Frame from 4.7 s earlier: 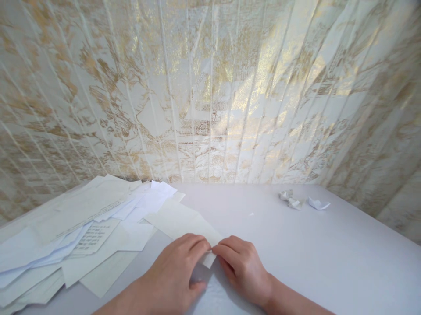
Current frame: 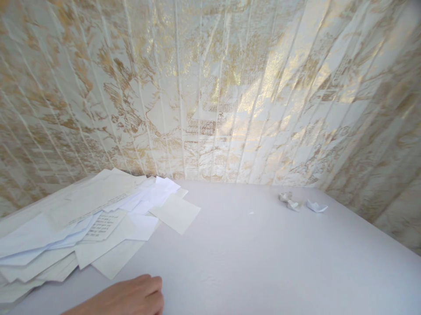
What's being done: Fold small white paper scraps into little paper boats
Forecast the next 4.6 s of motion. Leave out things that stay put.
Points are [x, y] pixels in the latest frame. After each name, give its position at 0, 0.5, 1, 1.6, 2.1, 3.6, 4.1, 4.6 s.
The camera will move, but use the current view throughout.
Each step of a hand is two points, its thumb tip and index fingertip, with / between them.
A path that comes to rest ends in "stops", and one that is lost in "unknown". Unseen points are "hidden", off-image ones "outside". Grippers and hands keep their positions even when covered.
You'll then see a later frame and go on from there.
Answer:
small white paper scrap: hidden hidden [182, 283] [205, 249] [211, 244] [213, 239] stops

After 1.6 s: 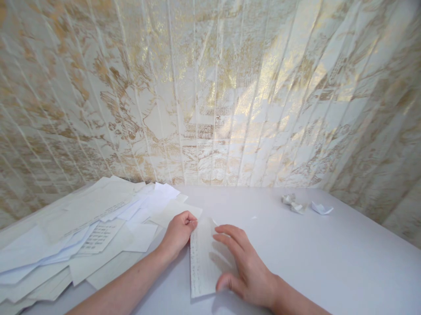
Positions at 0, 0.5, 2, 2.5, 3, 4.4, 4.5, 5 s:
small white paper scrap: [205, 258] [212, 253] [214, 247] [215, 246] stops
left hand: [198, 222]/[197, 225] [203, 235]/[205, 229] [208, 235]/[208, 226] [204, 233]/[206, 224] [198, 238]/[205, 241] [232, 303]/[223, 244] [231, 304]/[223, 244] outside/[231, 254]
right hand: [216, 279]/[214, 237] [223, 260]/[222, 278] [226, 239]/[225, 248] [229, 238]/[233, 228] [230, 239]/[227, 231] [232, 246]/[225, 251] [231, 247]/[225, 251] [235, 247]/[222, 248]

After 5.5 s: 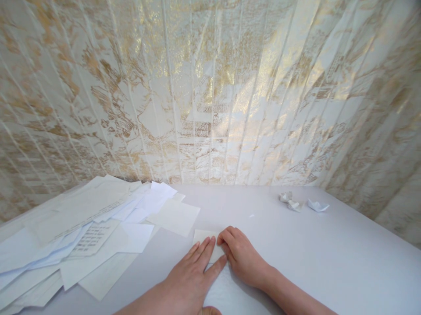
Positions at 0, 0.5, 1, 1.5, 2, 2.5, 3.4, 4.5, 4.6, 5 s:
small white paper scrap: [215, 246] [212, 246] [214, 247] [213, 244] [216, 245] [216, 245] [209, 256] [214, 246] [212, 247] [212, 255]
left hand: outside/[227, 256] outside/[208, 260] [228, 297]/[216, 239] outside/[220, 252] [202, 253]/[213, 231] [200, 252]/[212, 232] [192, 249]/[201, 258] [185, 257]/[212, 243] [185, 251]/[205, 249] [189, 260]/[211, 251]
right hand: [227, 245]/[219, 248] [225, 248]/[219, 248] [220, 254]/[215, 244] [218, 259]/[218, 229] [225, 256]/[226, 239] [229, 251]/[223, 231] [231, 270]/[217, 268] [227, 241]/[224, 229] [229, 239]/[226, 226] [230, 253]/[217, 260]

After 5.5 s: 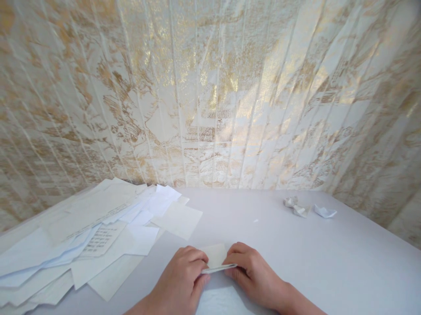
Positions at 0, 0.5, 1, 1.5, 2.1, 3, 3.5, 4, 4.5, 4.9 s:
small white paper scrap: [214, 259] [213, 258] [216, 254] [217, 254] [221, 259] [219, 267] [212, 262] [214, 262] [212, 269] [211, 270]
left hand: [204, 275]/[212, 278] [200, 263]/[201, 252] [213, 304]/[220, 262] [215, 302]/[223, 264] [214, 299]/[225, 267] [219, 275]/[222, 261] [213, 249]/[208, 263] [215, 254]/[217, 244] [218, 251]/[218, 256] [218, 252]/[221, 255]
right hand: [233, 270]/[225, 277] [227, 258]/[220, 238] [227, 258]/[221, 237] [230, 259]/[224, 238] [237, 264]/[229, 257] [230, 258]/[226, 258] [224, 258]/[225, 253] [224, 251]/[226, 262] [223, 256]/[226, 266] [223, 258]/[225, 269]

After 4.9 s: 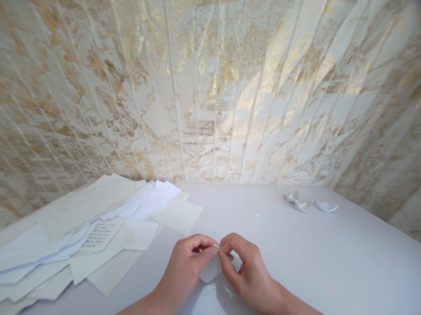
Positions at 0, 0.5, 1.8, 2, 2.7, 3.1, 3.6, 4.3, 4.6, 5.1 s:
small white paper scrap: [211, 265] [210, 255] [211, 252] [211, 253] [210, 255] [211, 256] [207, 250] [215, 250] [213, 250] [212, 248]
left hand: [218, 248]/[221, 250] [211, 240]/[210, 246] [208, 239]/[206, 245] [210, 240]/[206, 247] [209, 240]/[204, 247] [209, 241]/[204, 250] [205, 233]/[200, 243] [216, 256]/[207, 259] [213, 254]/[206, 252] [213, 259]/[208, 249]
right hand: [223, 254]/[225, 265] [219, 247]/[223, 255] [221, 251]/[223, 256] [223, 248]/[224, 259] [216, 258]/[217, 259] [211, 258]/[219, 281] [218, 264]/[214, 277] [221, 251]/[221, 262] [222, 247]/[228, 255] [226, 244]/[227, 246]

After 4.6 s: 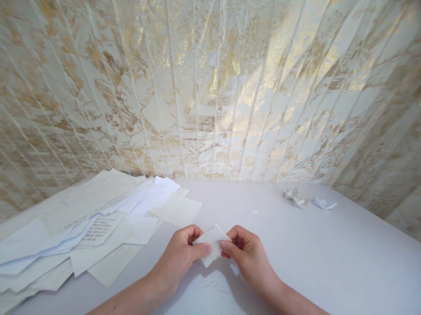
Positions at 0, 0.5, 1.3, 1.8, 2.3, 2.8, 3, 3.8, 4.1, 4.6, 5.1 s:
small white paper scrap: [212, 244] [210, 242] [211, 233] [214, 244] [210, 238] stops
left hand: [212, 247]/[205, 246] [211, 252]/[207, 243] [199, 241]/[207, 225] [198, 251]/[209, 258] [196, 256]/[206, 262] [206, 253]/[205, 263] [204, 250]/[202, 262] [201, 247]/[200, 263] [199, 246]/[199, 262] [200, 249]/[199, 262] [199, 250]/[200, 257]
right hand: [220, 241]/[226, 248] [224, 238]/[225, 240] [223, 244]/[221, 252] [229, 251]/[217, 239] [226, 252]/[218, 247] [223, 255]/[217, 255] [221, 251]/[218, 256] [221, 245]/[219, 252] stops

